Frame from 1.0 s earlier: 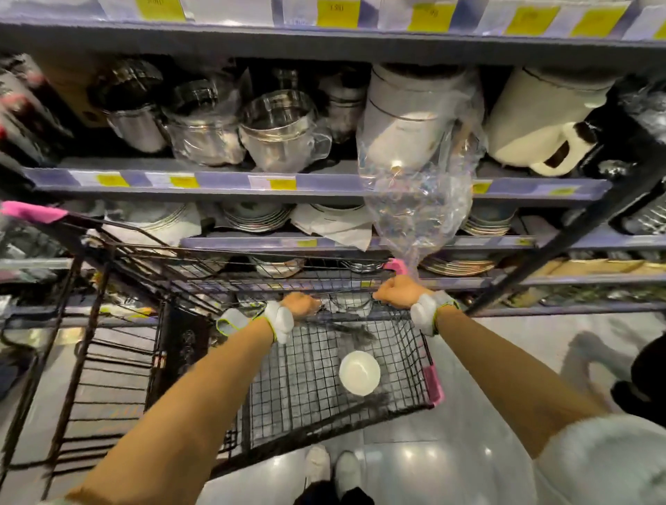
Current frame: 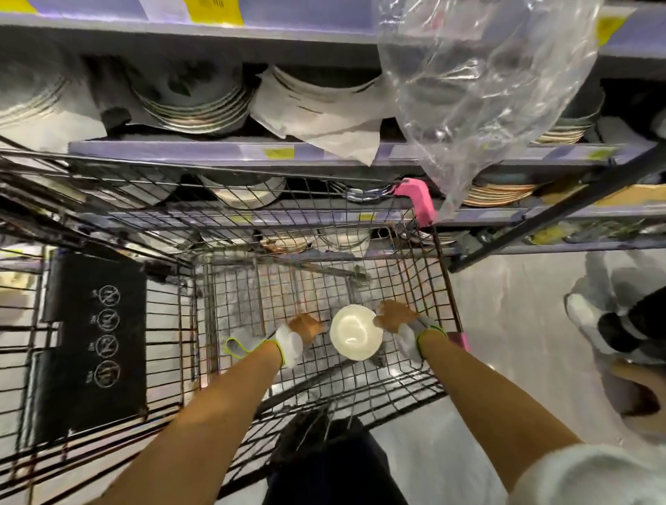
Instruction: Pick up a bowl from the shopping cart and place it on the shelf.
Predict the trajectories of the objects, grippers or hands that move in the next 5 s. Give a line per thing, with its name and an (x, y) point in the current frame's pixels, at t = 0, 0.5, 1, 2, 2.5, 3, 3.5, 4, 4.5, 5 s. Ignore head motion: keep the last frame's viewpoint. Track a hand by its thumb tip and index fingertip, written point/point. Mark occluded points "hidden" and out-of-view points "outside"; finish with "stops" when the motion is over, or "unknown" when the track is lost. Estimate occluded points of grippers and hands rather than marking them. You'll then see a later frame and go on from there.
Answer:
small white ceramic bowl: (356, 332) (356, 332) (355, 338) (346, 334) (352, 266) outside hidden hidden hidden hidden
left hand: (328, 325)/(318, 332) (337, 332)/(334, 336) (335, 341)/(332, 335) (332, 335)/(321, 325) (307, 239)/(313, 261) outside/(324, 29) unknown
right hand: (374, 318)/(380, 317) (368, 322)/(375, 319) (372, 323)/(371, 328) (370, 340)/(368, 331) (407, 257)/(395, 253) unknown

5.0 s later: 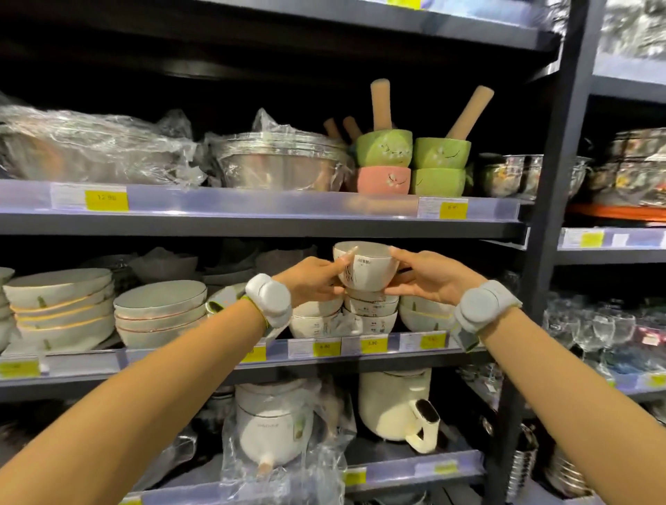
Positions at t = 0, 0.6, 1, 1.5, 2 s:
left hand: (356, 259)/(354, 282) (355, 254)/(347, 269) (355, 268)/(349, 272) (359, 277)/(348, 281) (358, 276)/(341, 276)
right hand: (385, 250)/(380, 259) (371, 262)/(378, 263) (363, 273)/(374, 275) (365, 279)/(380, 281) (364, 281)/(381, 285)

